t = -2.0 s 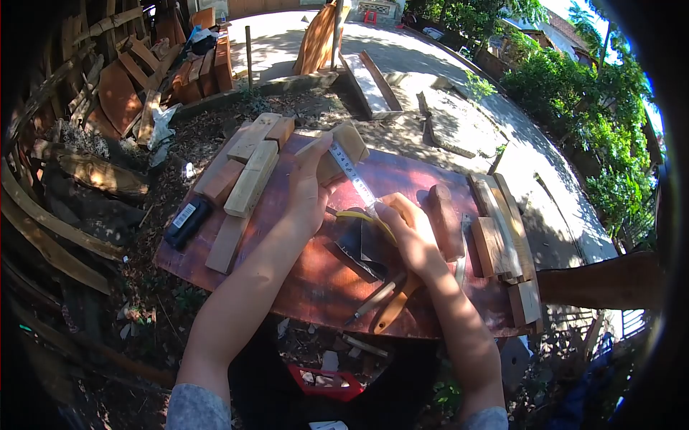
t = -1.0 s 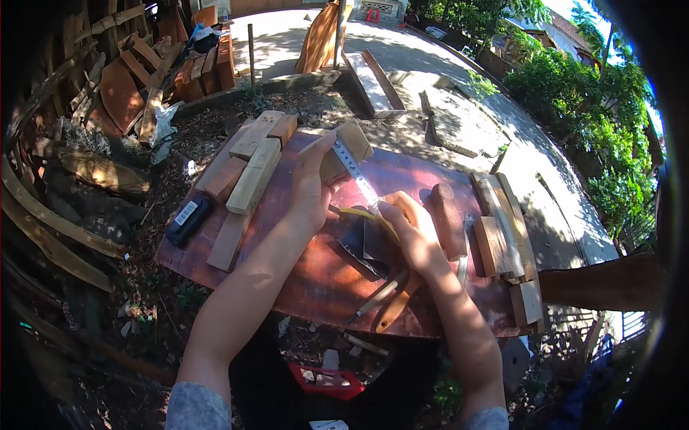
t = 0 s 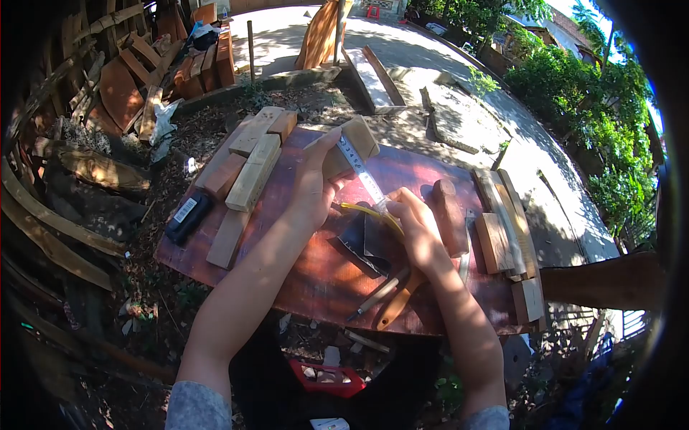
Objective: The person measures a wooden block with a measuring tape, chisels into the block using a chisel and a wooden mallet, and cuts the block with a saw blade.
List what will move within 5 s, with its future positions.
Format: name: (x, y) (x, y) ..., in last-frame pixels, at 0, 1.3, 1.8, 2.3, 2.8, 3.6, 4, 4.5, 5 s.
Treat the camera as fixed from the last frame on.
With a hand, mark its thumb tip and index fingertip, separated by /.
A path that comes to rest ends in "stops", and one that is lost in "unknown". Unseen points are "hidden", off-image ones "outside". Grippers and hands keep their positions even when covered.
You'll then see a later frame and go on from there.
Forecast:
light carved wooden block: (343, 147) (356, 160) (367, 172) (356, 188) stops
yellow tape measure: (393, 219) (416, 206) (410, 207) (409, 211) (408, 215) (406, 216) (410, 214) (405, 217) (404, 218)
left hand: (329, 133)/(342, 138) (347, 138)/(354, 142) (369, 163)/(367, 164) unknown
right hand: (389, 204)/(386, 210) (422, 186)/(406, 189) (413, 187)/(406, 183) (412, 189)/(403, 187) (412, 192)/(409, 189) (412, 196)/(402, 191) (413, 216)/(412, 190) (410, 194)/(404, 190) (407, 197)/(402, 192)

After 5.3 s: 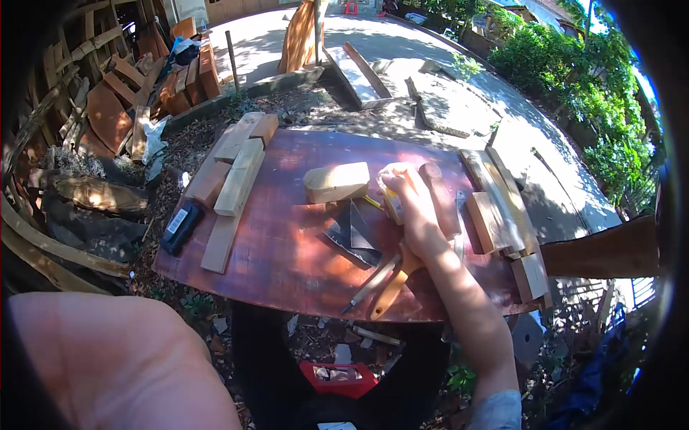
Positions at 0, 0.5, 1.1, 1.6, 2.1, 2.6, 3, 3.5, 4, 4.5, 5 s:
light carved wooden block: (336, 182) (336, 182) (350, 172) (352, 170) (350, 163) (323, 136) (311, 127) stops
yellow tape measure: (392, 201) (397, 197) (398, 195) (398, 199) (398, 204) (388, 211) (385, 213) (386, 215) stops
right hand: (388, 178)/(384, 178) (394, 171)/(390, 170) (402, 165)/(386, 165) (405, 163)/(379, 160) (398, 169)/(372, 161) (383, 185)/(369, 198) (381, 188)/(368, 203) (381, 189)/(369, 205) (383, 187)/(368, 204) (385, 187)/(370, 204) (388, 188)/(366, 207)

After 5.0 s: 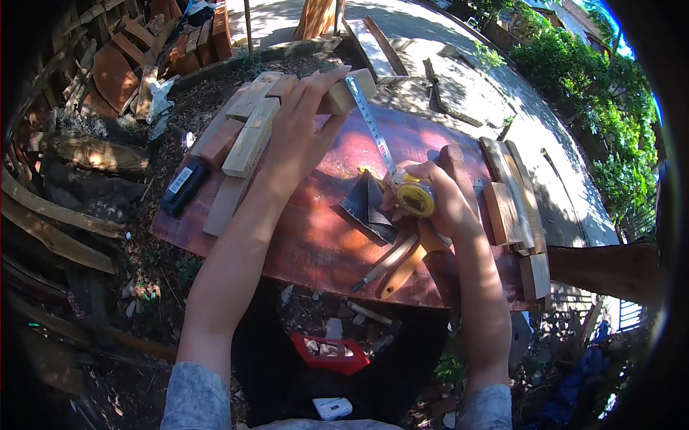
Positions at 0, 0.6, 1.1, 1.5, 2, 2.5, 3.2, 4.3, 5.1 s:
light carved wooden block: (342, 91) (343, 93) (343, 94) (342, 95) (342, 95) (364, 110) (364, 112) (369, 119) (376, 124)
left hand: (346, 110)/(345, 70) (349, 111)/(346, 74) (346, 112)/(348, 74) (348, 111)/(345, 74) (348, 112)/(345, 75) (366, 130)/(368, 94) (366, 131)/(366, 98) (369, 136)/(374, 101) (369, 143)/(383, 107)
right hand: (417, 164)/(390, 181) (418, 163)/(389, 182) (419, 164)/(389, 183) (415, 165)/(389, 183) (409, 167)/(389, 188) (422, 158)/(398, 176) (411, 170)/(384, 177) (403, 171)/(384, 177) (404, 169)/(390, 177)

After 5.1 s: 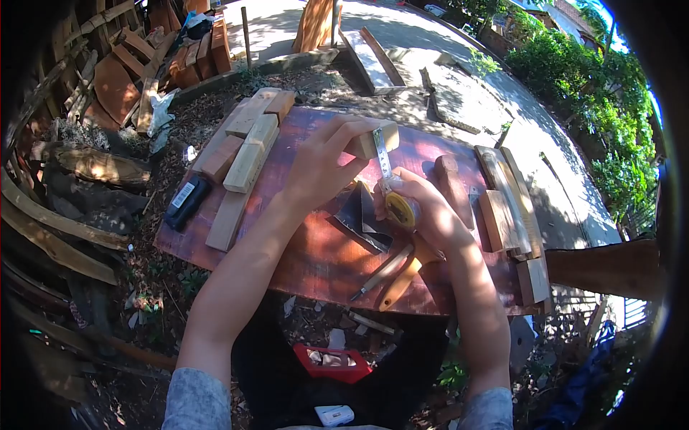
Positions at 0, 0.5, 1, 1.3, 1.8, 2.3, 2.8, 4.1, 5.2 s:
light carved wooden block: (368, 140) (373, 144) (371, 143) (370, 142) (363, 135) (367, 142) (381, 153) (365, 155) (363, 229)
yellow tape measure: (401, 207) (403, 208) (401, 206) (401, 205) (409, 199) (411, 202) (417, 195) (409, 188) (409, 188)
folded black sandpaper: (360, 219) (360, 219) (360, 219) (360, 219) (360, 219) (360, 219) (360, 219) (443, 196) (443, 205)
brown wooden mallet: (454, 189) (454, 189) (454, 189) (454, 189) (454, 189) (454, 189) (454, 189) hidden (486, 172)
wood-handled chisel: (382, 272) (382, 272) (382, 272) (382, 272) (382, 272) (382, 272) (382, 272) (382, 272) (397, 256)
left hand: (363, 158)/(374, 123) (368, 160)/(381, 128) (366, 161)/(380, 128) (364, 162)/(379, 128) (364, 154)/(368, 118) (364, 160)/(385, 114) (369, 169)/(396, 134) (367, 168)/(389, 142) (388, 276)/(387, 263)
right hand: (397, 182)/(383, 191) (396, 182)/(387, 190) (396, 179)/(386, 191) (397, 176)/(386, 191) (406, 169)/(393, 180) (408, 175)/(392, 186) (422, 167)/(398, 175) (460, 215)/(468, 214) (499, 202)/(492, 192)

